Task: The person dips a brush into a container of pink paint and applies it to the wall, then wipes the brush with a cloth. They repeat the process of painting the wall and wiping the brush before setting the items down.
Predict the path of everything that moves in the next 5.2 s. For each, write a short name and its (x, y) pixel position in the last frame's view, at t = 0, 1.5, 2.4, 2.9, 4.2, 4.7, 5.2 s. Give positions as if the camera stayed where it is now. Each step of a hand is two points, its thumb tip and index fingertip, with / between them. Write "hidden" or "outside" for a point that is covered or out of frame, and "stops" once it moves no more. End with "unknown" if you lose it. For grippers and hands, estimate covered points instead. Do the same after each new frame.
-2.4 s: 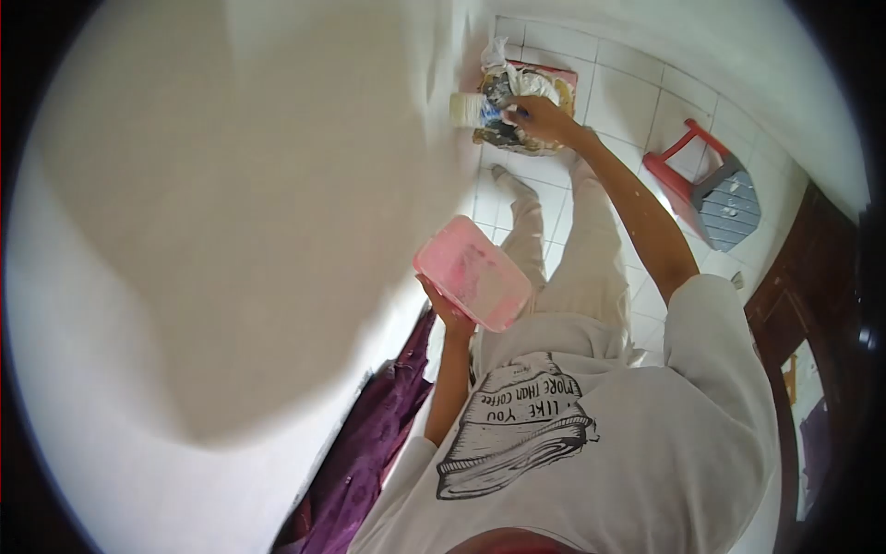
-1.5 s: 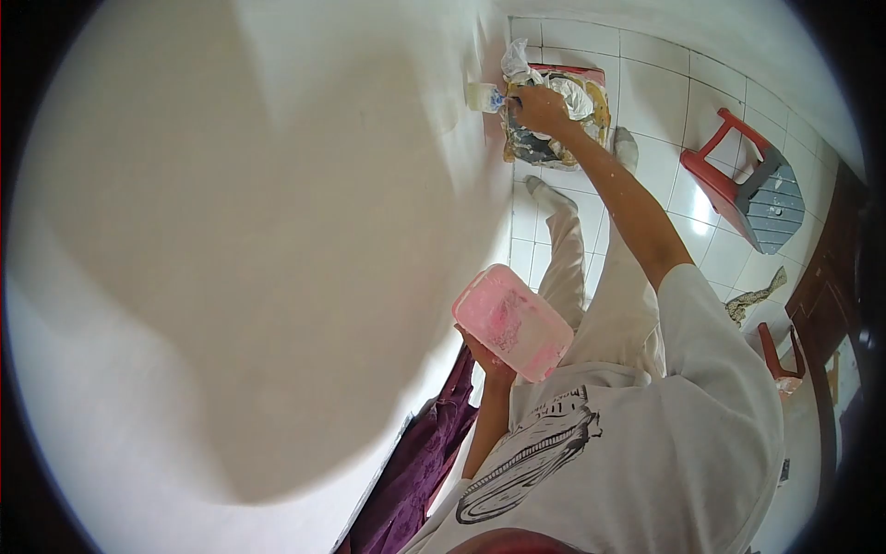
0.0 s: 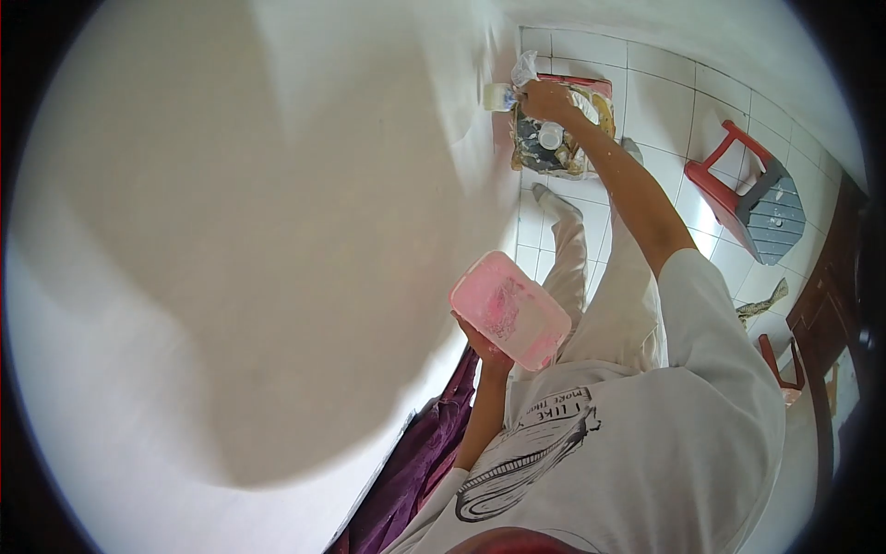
pink plastic paint container: (509, 310) (505, 307) (503, 303) (503, 302) (499, 302) (534, 346) (542, 380)
blue-handled paintbrush: (509, 97) (493, 95) (510, 105) (447, 163) (591, 157) outside hidden
left hand: (455, 316)/(475, 280) (458, 305)/(475, 275) (461, 304)/(485, 275) (457, 302)/(485, 272) (425, 313)/(453, 257) (420, 386)/(433, 260) (455, 446)/(421, 324)
right hand: (512, 97)/(522, 95) (528, 113)/(486, 96) (535, 122)/(510, 106) (499, 176)/(451, 165) (613, 185)/(599, 152) outside unknown

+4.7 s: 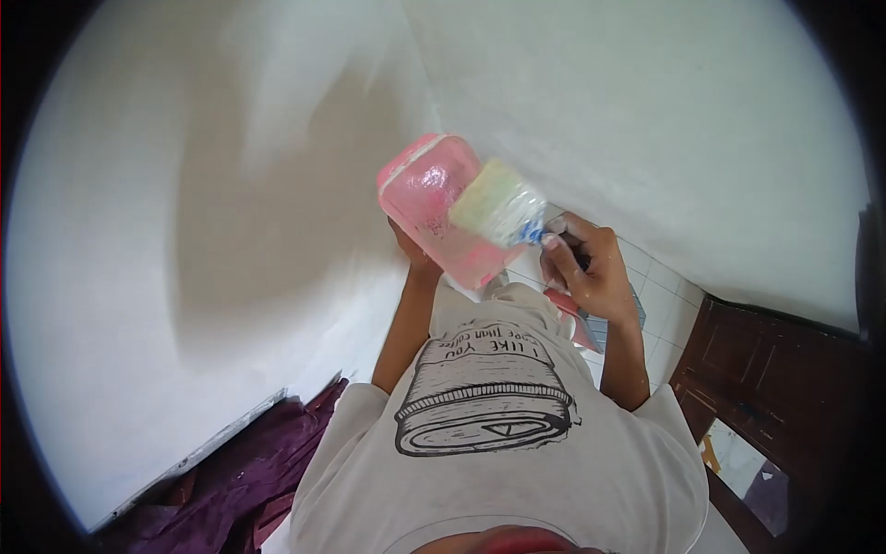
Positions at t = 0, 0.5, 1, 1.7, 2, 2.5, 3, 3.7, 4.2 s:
pink plastic paint container: (440, 208) (449, 189) (454, 180) (463, 195) (463, 199) (434, 224) (388, 298) (400, 326) (396, 325)
blue-handled paintbrush: (526, 226) (545, 216) (513, 207) (514, 208) (502, 211) (505, 231) (457, 238) (388, 210) (405, 208)
left hand: (397, 204)/(415, 173) (405, 228)/(417, 171) (420, 236)/(414, 179) (404, 218)/(425, 175) (423, 226)/(422, 184) (395, 248)/(403, 210) (345, 300)/(363, 279) (363, 327)/(379, 312) (358, 324)/(376, 311)
right hand: (554, 239)/(541, 227) (580, 238)/(569, 217) (546, 224)/(535, 209) (544, 228)/(532, 215) (536, 231)/(521, 215) (532, 242)/(523, 228) (466, 243)/(468, 237) (402, 215)/(400, 214) (413, 216)/(417, 217)

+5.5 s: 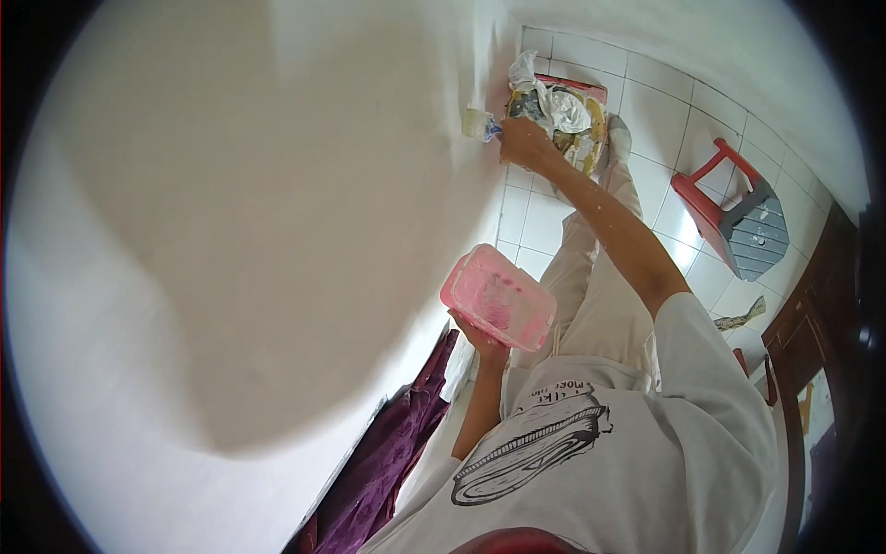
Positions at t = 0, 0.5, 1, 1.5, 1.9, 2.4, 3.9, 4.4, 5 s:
blue-handled paintbrush: (490, 129) (459, 150) (477, 129) (488, 118) (438, 144) (469, 95) (461, 97) (493, 89) (491, 95)
right hand: (499, 139)/(504, 139) (478, 151)/(475, 143) (490, 139)/(493, 136) (494, 121)/(500, 123) (464, 134)/(472, 135) (481, 97)/(493, 99) (473, 98)/(490, 101) (499, 90)/(511, 93) (497, 95)/(505, 95)

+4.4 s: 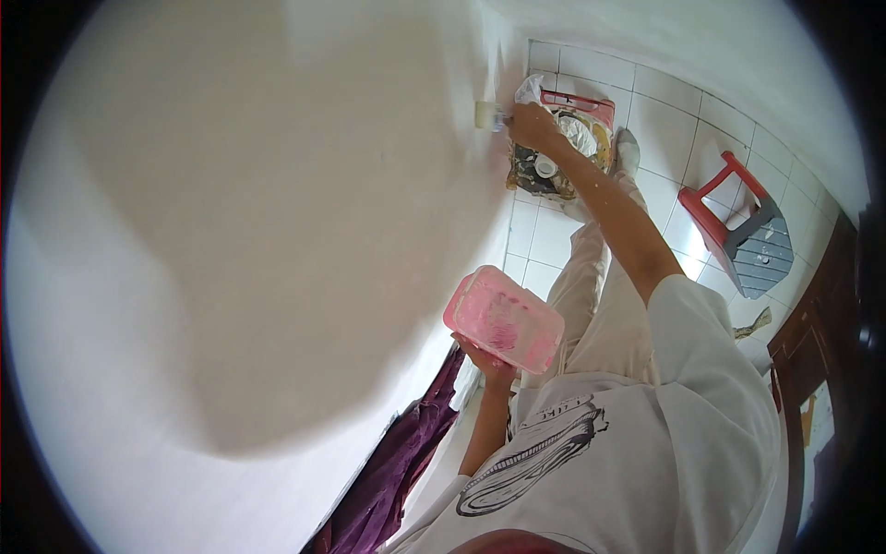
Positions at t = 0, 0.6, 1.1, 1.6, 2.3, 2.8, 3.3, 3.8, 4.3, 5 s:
pink plastic paint container: (504, 319) (499, 328) (499, 314) (498, 315) (495, 315) (481, 318) (405, 372) (487, 370) (587, 427) (614, 379)
blue-handled paintbrush: (498, 119) (497, 124) (447, 143) (456, 150) (425, 168) (476, 133) (604, 373) (572, 523) (623, 510) (645, 482)
left hand: (449, 337)/(470, 303) (447, 338)/(471, 307) (448, 331)/(471, 293) (444, 325)/(467, 291) (440, 327)/(463, 291) (428, 340)/(439, 300) (370, 381)/(413, 330) (416, 393)/(469, 311) (532, 462)/(563, 389) (570, 413)/(590, 350)
right hand: (504, 121)/(516, 122) (502, 124)/(510, 123) (471, 150)/(478, 142) (474, 152)/(482, 150) (458, 170)/(462, 168) (499, 137)/(507, 138) (613, 404)/(613, 381) (598, 537)/(601, 541) (648, 520)/(653, 506) (664, 489)/(666, 474)

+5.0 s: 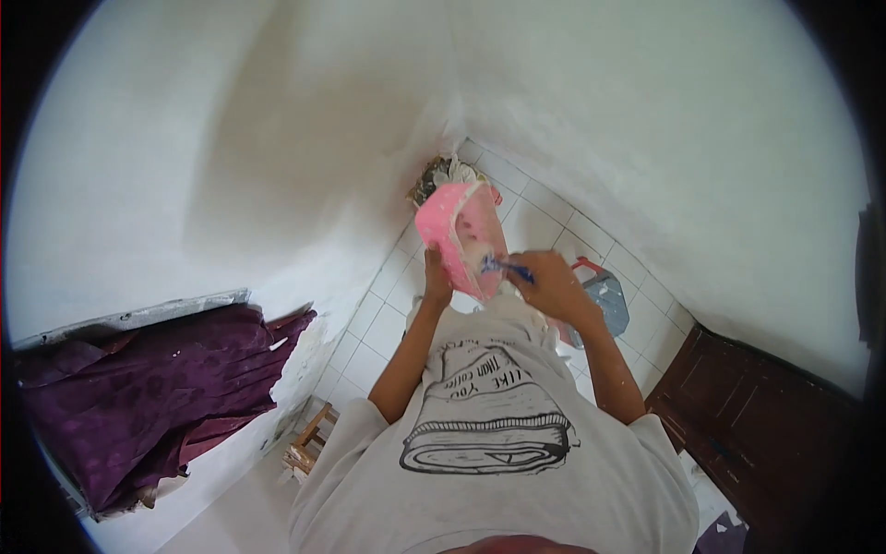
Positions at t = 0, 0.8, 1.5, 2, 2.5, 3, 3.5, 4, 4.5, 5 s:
pink plastic paint container: (458, 237) (334, 291) (310, 354) (308, 358) (303, 365) (302, 365) (295, 364) (298, 355) (296, 349) (275, 316)
blue-handled paintbrush: (489, 263) (350, 306) (291, 288) (269, 301) (291, 287) (318, 279) (330, 276) (307, 270) (308, 257) (329, 301)
left hand: (424, 241)/(443, 225) (305, 289)/(337, 277) (288, 356)/(297, 342) (281, 351)/(301, 342) (276, 358)/(295, 348) (276, 359)/(293, 347) (271, 361)/(283, 345) (272, 351)/(287, 337) (268, 344)/(287, 330) (235, 319)/(262, 294)
right hand: (508, 271)/(505, 258) (360, 321)/(367, 311) (302, 294)/(306, 292) (283, 305)/(284, 298) (298, 296)/(304, 293) (324, 286)/(329, 286) (333, 284)/(334, 280) (314, 277)/(319, 277) (313, 267)/(319, 270) (332, 311)/(341, 303)

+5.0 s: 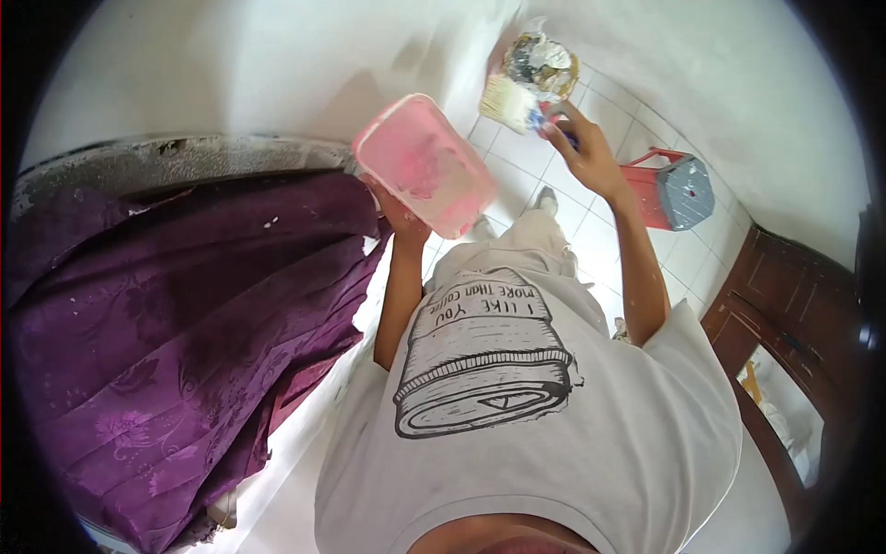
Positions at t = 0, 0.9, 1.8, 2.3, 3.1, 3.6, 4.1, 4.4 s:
pink plastic paint container: (424, 165) (565, 130) (581, 129) (555, 118) (578, 121) (566, 122) (465, 195) hidden
blue-handled paintbrush: (533, 118) (626, 149) (644, 163) (642, 154) (626, 144) (615, 161) (561, 157) (474, 150)
left hand: (358, 177)/(396, 142) (529, 147)/(544, 92) (534, 151)/(539, 101) (507, 146)/(520, 103) (545, 151)/(534, 104) (550, 157)/(526, 110) (437, 208)/(431, 186) unknown
right hand: (545, 126)/(546, 122) (654, 168)/(643, 154) (669, 182)/(659, 169) (663, 173)/(654, 164) (654, 171)/(641, 153) (642, 175)/(632, 158) (574, 174)/(572, 171) (484, 155)/(488, 158)

